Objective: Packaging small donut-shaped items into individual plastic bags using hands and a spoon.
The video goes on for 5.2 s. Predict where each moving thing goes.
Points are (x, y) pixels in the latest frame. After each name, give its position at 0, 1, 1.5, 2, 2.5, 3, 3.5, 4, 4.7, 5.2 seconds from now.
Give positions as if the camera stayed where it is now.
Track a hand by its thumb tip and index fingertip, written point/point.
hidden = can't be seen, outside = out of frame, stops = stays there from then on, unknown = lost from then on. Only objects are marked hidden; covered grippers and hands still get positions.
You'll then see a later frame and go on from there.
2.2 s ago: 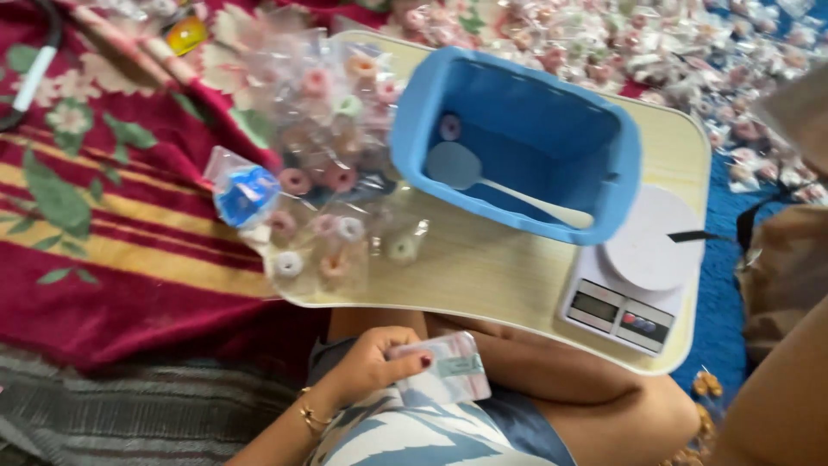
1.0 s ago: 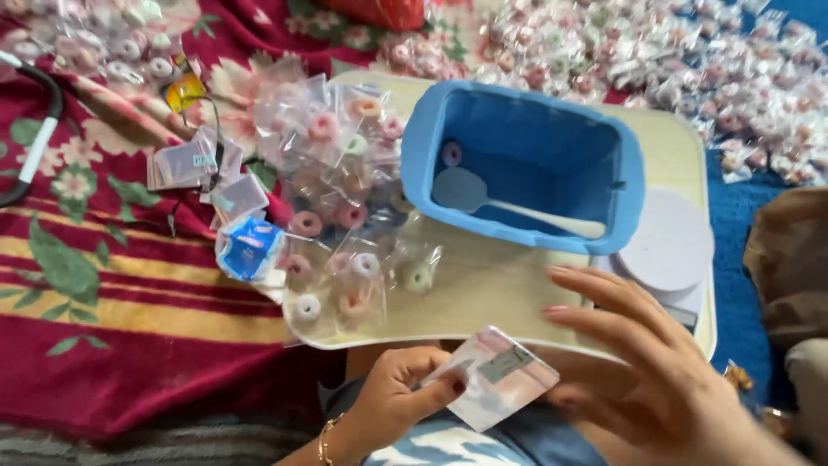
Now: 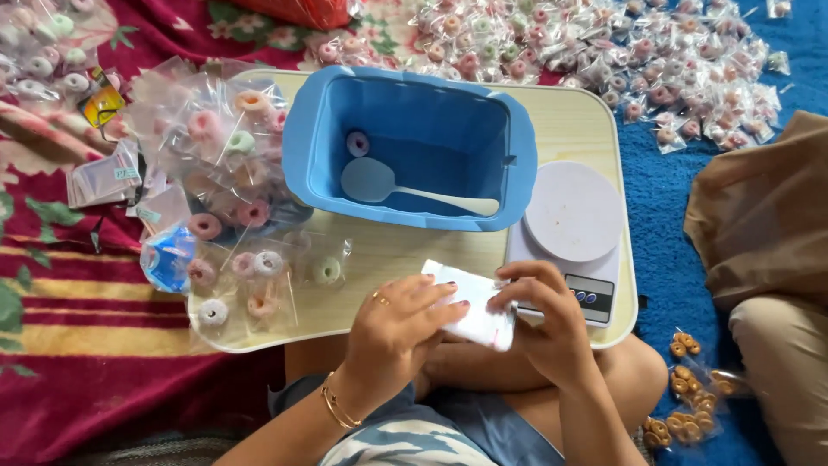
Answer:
stack of clear bags with red stripe: (468, 306) (435, 290) (438, 289) (432, 286) (425, 286) (423, 287) (432, 281) (444, 291) (435, 286) (433, 281)
left hand: (450, 320)/(464, 305) (434, 318)/(425, 286) (439, 319)/(417, 304) (430, 313)/(417, 314) (406, 311)/(406, 300) (404, 325)/(394, 319) (414, 292)/(409, 293) (422, 321)/(419, 298) (432, 324)/(434, 322) (405, 305)/(412, 307)
right hand: (497, 307)/(491, 294) (450, 302)/(447, 297) (442, 309)/(441, 304) (452, 291)/(439, 275) (433, 302)/(426, 284) (427, 303)/(425, 300) (427, 308)/(431, 286) (430, 348)/(437, 323) (457, 336)/(453, 332) (453, 327)/(454, 317)

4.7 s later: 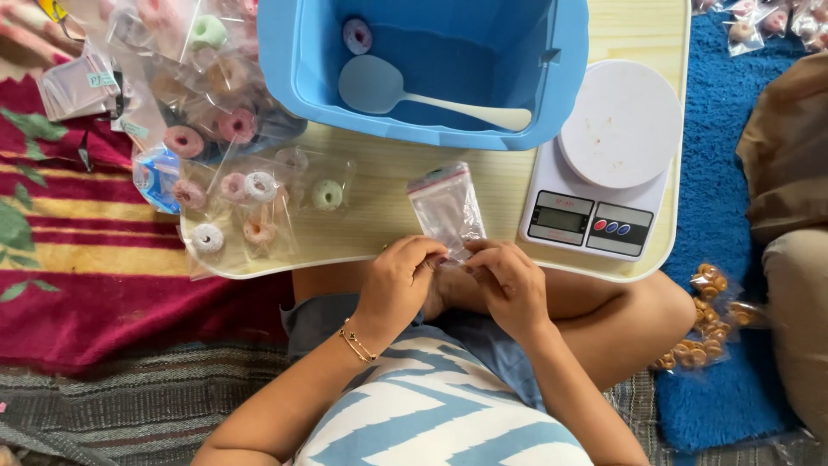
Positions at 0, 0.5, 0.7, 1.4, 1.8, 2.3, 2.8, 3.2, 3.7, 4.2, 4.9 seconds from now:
stack of clear bags with red stripe: (448, 211) (446, 205) (445, 202) (462, 195) (459, 190) (465, 195) (484, 207) (486, 199) (483, 201) (490, 201) (493, 208)
left hand: (443, 252)/(445, 250) (414, 231)/(421, 233) (460, 262)/(439, 232) (443, 249)/(436, 237) (445, 251)/(444, 229) (443, 256)/(441, 211) (458, 255)/(462, 223) (458, 251)/(466, 220) (469, 248)/(467, 223) (462, 245)/(471, 225) (466, 244)/(477, 215)
right hand: (470, 265)/(466, 262) (466, 257)/(468, 246) (450, 258)/(455, 239) (489, 230)/(476, 231) (463, 229)/(460, 223) (476, 226)/(478, 226) (493, 274)/(493, 265) (475, 247)/(477, 236) (506, 233)/(487, 236) (490, 252)/(489, 247) (498, 260)/(495, 257)

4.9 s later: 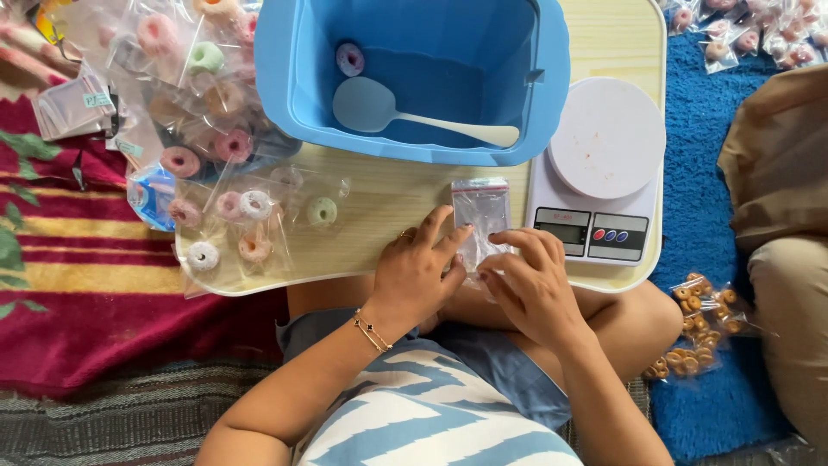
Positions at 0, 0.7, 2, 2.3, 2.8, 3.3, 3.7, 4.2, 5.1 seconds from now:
blue plastic tub: (413, 66) (413, 66) (413, 66) (413, 66) (420, 77) (420, 103) stops
white plastic spoon: (411, 118) (411, 118) (411, 118) (411, 118) (411, 118) (412, 140) (472, 90) (408, 96) (592, 83)
small pink donut: (349, 58) (349, 58) (349, 58) (349, 58) (349, 58) (349, 58) (349, 58) (336, 78) (485, 53)
single small clear plastic bag: hidden (490, 275) (462, 297) (451, 330) (246, 232) (241, 190) (221, 181) (298, 216) (439, 117)
left hand: (456, 256)/(466, 227) (471, 256)/(482, 247) (463, 309)/(448, 246) (441, 318)/(453, 313) (212, 207)/(250, 201) (190, 176)/(227, 168) (159, 177)/(199, 173) (259, 204)/(285, 198) (418, 111)/(431, 94)
right hand: (488, 271)/(485, 268) (538, 270)/(513, 263) (501, 286)/(497, 294) (462, 331)/(468, 328) (483, 179)/(450, 153) (449, 175)/(444, 145) (512, 126)/(501, 110) (455, 115)/(449, 110) (675, 117)/(653, 83)

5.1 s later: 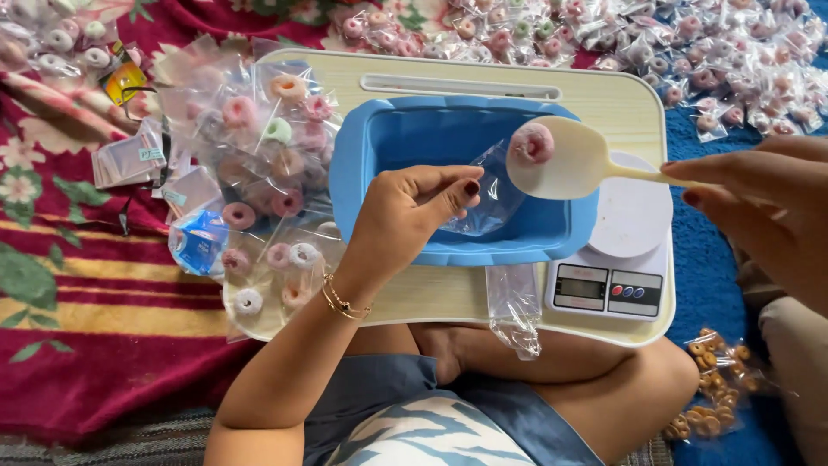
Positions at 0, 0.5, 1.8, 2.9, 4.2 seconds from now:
white plastic spoon: (621, 170) (687, 94) hidden (478, 204) (478, 204)
small pink donut: (532, 144) (519, 169) (511, 208) (531, 345) (519, 328)
single small clear plastic bag: (489, 192) (501, 180) (512, 197) (525, 330) (519, 309)
left hand: (474, 187)/(480, 171) (470, 187)/(484, 167) (474, 201)/(495, 178) (520, 326)/(528, 313) (500, 293)/(510, 283)
right hand: (691, 198)/(669, 168) (739, 153)/(738, 112) (558, 194)/(571, 162) (552, 319)/(572, 285) (557, 293)/(564, 283)

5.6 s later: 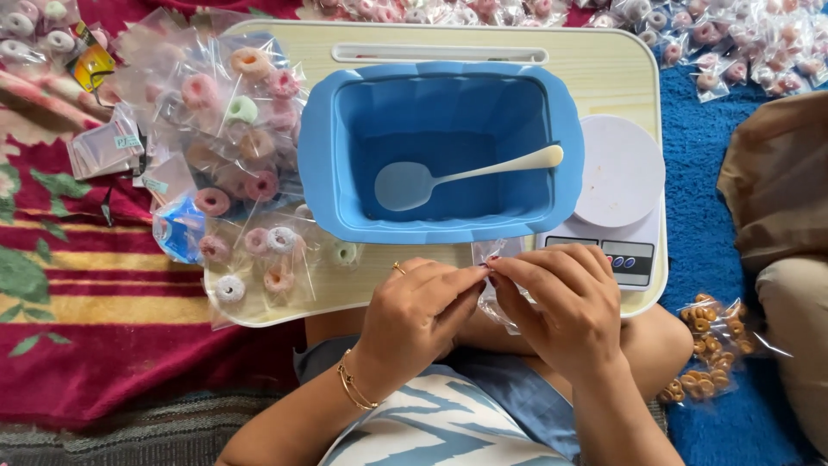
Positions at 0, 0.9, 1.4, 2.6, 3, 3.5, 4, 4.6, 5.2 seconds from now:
small pink donut: hidden hidden (450, 286) (484, 278) (489, 279) (489, 289) (484, 297) (482, 298) (471, 287)
single small clear plastic bag: (492, 291) (484, 297) (444, 273) (484, 263) (487, 266) (490, 275) (485, 284) (480, 286) (470, 277)
left hand: (477, 289)/(484, 268) (479, 289)/(480, 288) (424, 246)/(438, 240) (443, 244)/(454, 228) (468, 263)/(462, 213) (464, 252)/(486, 238) (451, 247)/(484, 240) (449, 249)/(485, 243) (439, 252)/(473, 237)
right hand: (499, 268)/(496, 265) (506, 277)/(501, 279) (568, 259)/(560, 258) (585, 281)/(584, 260) (514, 260)/(517, 224) (527, 255)/(530, 232) (535, 271)/(525, 274) (533, 275)/(517, 284) (559, 272)/(547, 255)

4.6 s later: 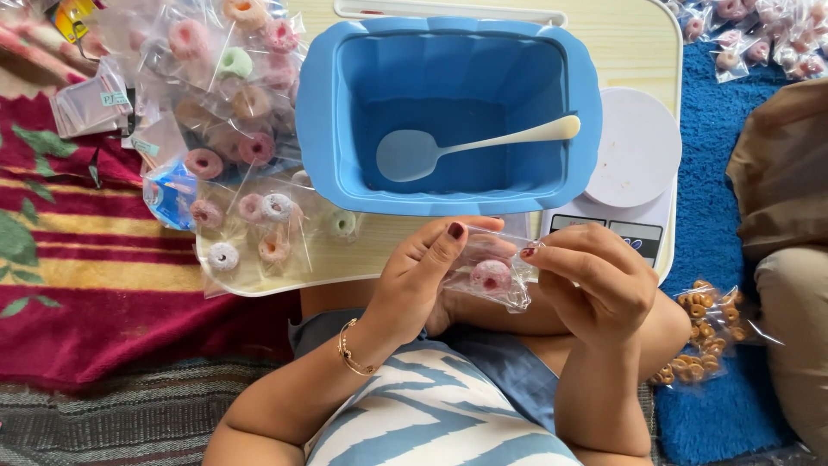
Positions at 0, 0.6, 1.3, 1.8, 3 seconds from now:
small pink donut: (490, 276) (481, 263) (487, 270) hidden (278, 175)
single small clear plastic bag: (489, 263) (480, 253) (490, 265) (458, 261) (274, 171)
left hand: (459, 223)/(497, 218) (448, 225)/(485, 211) (473, 260)/(477, 255) (479, 270)/(474, 252) (247, 150)/(238, 151)
right hand: (545, 254)/(529, 262) (572, 251)/(560, 234) (519, 264)/(554, 222) (480, 287)/(500, 229) (487, 312)/(496, 269)

